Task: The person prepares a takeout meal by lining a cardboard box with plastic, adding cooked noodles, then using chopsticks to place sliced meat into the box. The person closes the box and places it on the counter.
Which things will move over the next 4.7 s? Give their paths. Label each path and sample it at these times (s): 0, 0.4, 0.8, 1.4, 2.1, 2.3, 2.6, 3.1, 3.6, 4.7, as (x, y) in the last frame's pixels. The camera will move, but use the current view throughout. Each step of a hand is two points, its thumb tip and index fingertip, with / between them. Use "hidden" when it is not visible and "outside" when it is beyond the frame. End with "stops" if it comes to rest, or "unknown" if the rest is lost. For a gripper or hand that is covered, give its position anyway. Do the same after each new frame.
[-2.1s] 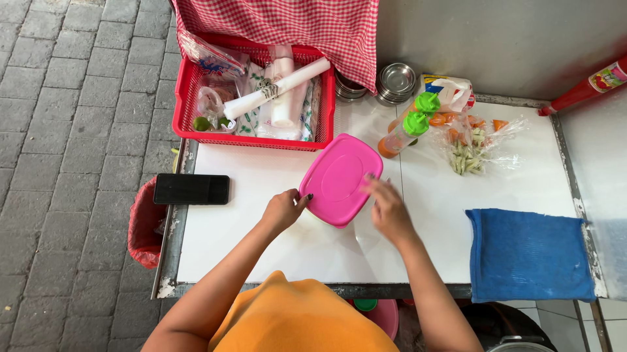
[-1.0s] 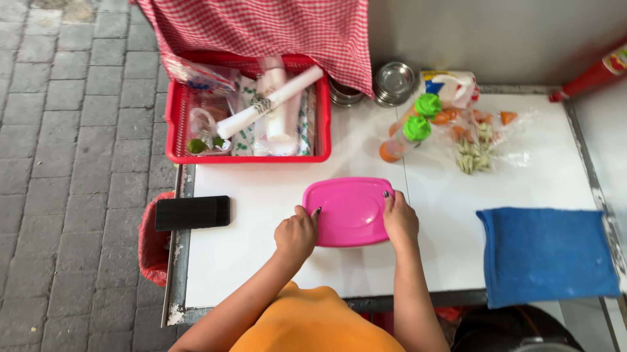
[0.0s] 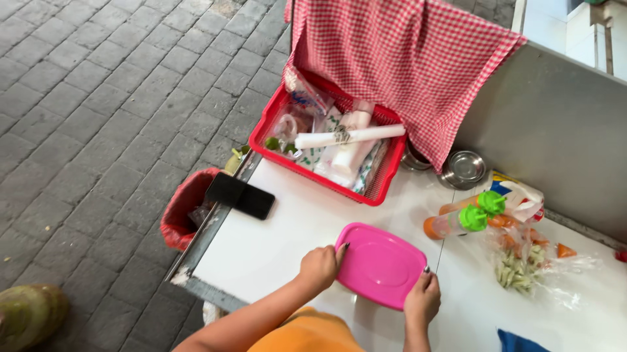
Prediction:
plastic container with pink lid: (380, 266) (389, 237) (375, 227) (382, 198) hidden hidden hidden hidden hidden hidden
left hand: (344, 248)/(332, 261) (356, 234)/(336, 239) (355, 246)/(336, 259) (349, 227)/(344, 217) outside outside outside unknown
right hand: (425, 271)/(423, 271) (440, 242)/(431, 248) (425, 207)/(421, 223) outside outside outside unknown

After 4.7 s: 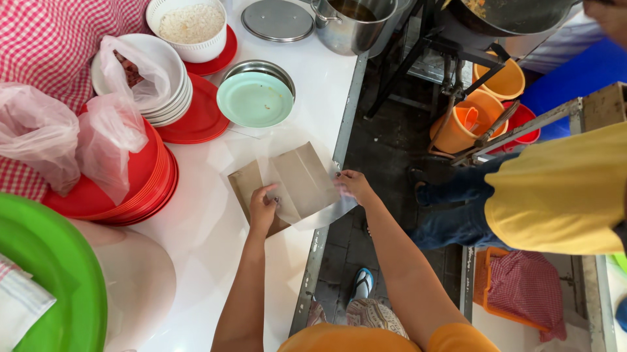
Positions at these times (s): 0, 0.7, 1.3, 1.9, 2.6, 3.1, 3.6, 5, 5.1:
left hand: (275, 202)/(275, 188) (280, 202)/(274, 181) (279, 206)/(274, 182) (283, 204)/(278, 182) (284, 204)/(282, 179) (285, 196)/(282, 176) (304, 220)/(283, 205) (267, 162)/(262, 156) (264, 158)/(261, 157)
right hand: (340, 175)/(336, 176) (345, 175)/(343, 176) (346, 175)/(344, 176) (345, 176)/(343, 175) (342, 178)/(341, 178) (346, 182)/(345, 179) (349, 192)/(348, 192) (307, 147)/(307, 145) (307, 144)/(307, 144)

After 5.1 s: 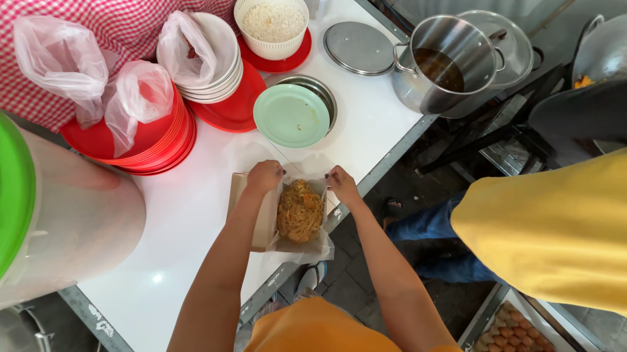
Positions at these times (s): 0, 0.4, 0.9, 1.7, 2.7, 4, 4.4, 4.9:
left hand: (281, 172)/(280, 171) (282, 172)/(272, 168) (245, 186)/(233, 181) (284, 183)/(278, 167) (285, 175)/(278, 165) outside outside outside
right hand: (329, 176)/(329, 176) (329, 175)/(329, 176) (384, 229)/(382, 225) (345, 197)/(342, 192) (342, 186)/(348, 179) outside outside outside

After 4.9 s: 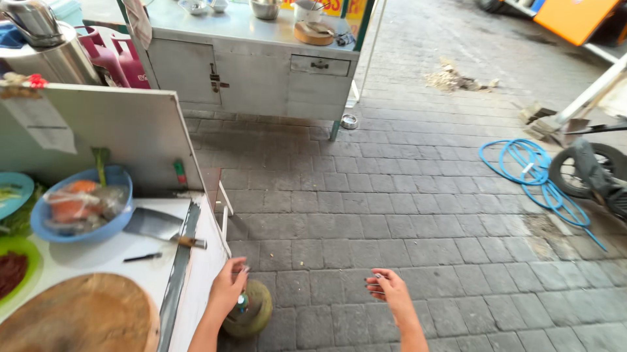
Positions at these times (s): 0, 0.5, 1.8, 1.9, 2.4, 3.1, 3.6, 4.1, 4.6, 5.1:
white pot of sliced meat: (309, 11) (309, 11) (309, 11) (309, 11) (183, 6) outside (150, 84) (218, 187) (224, 327) outside
left hand: (246, 272)/(244, 261) (257, 124)/(258, 116) (117, 38)/(105, 35) (120, 46)/(114, 47) (132, 72)/(127, 73) (154, 97)/(146, 101) (258, 164)/(249, 170) (345, 197)/(341, 208) (411, 276)/(414, 292) outside
right hand: (382, 277)/(375, 271) (353, 148)/(349, 148) outside outside (198, 5)/(202, 16) (214, 10)/(215, 16) (177, 75)/(178, 81) (217, 152)/(221, 158) (202, 265)/(211, 269) outside

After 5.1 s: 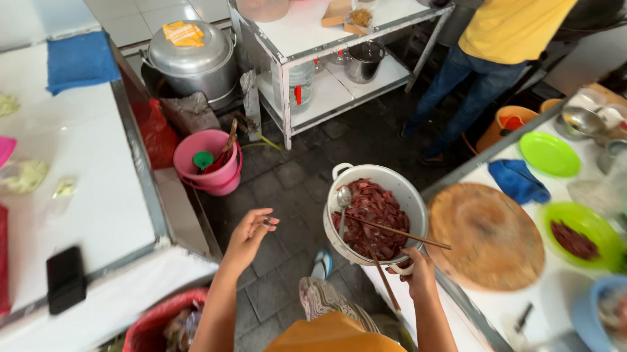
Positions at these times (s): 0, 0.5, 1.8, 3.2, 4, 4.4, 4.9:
brown cardboard takeout box: (347, 16) (347, 16) (347, 16) (347, 16) (347, 16) (347, 16) (361, 43)
white pot of sliced meat: (375, 215) (358, 118) (311, 66) (306, 48) stops
left hand: (266, 226)/(269, 212) (238, 157)/(241, 153) (285, 64)/(281, 62) (291, 36)/(287, 27) (322, 34)/(328, 35) (325, 14)/(329, 10) (347, 46)/(339, 52)
right hand: (407, 249)/(400, 253) (381, 140)/(376, 146) (329, 71)/(327, 79) (338, 53)/(337, 45) (350, 66)/(351, 61) (359, 67)/(358, 67) (371, 40)/(368, 41)

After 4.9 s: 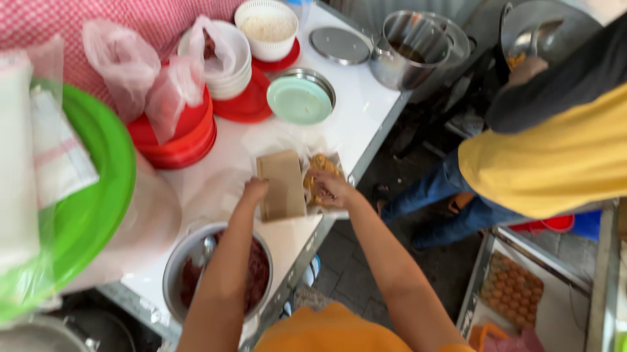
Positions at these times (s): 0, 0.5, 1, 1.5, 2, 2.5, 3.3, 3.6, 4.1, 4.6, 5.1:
brown cardboard takeout box: (297, 183) (296, 189) (311, 189) (303, 183) (311, 181) (310, 181) (308, 186) (308, 186) (307, 189) (309, 186) (294, 188)
left hand: (267, 176)/(255, 180) (271, 169)/(278, 174) (289, 176)/(293, 181) (290, 192)/(299, 198) (295, 201)/(299, 206) (295, 207)/(298, 206) (294, 212)/(296, 208) (290, 216)/(293, 217) (292, 218)/(295, 218) (279, 182)/(294, 199) (252, 203)/(226, 187)
right hand: (317, 183)/(306, 172) (301, 172)/(295, 174) (293, 173)/(295, 180) (304, 195)/(307, 202) (303, 199)/(305, 208) (308, 210)/(297, 206) (308, 217)/(298, 216) (309, 220)/(298, 219) (310, 217)/(299, 214) (304, 215)/(306, 218) (342, 214)/(338, 204)

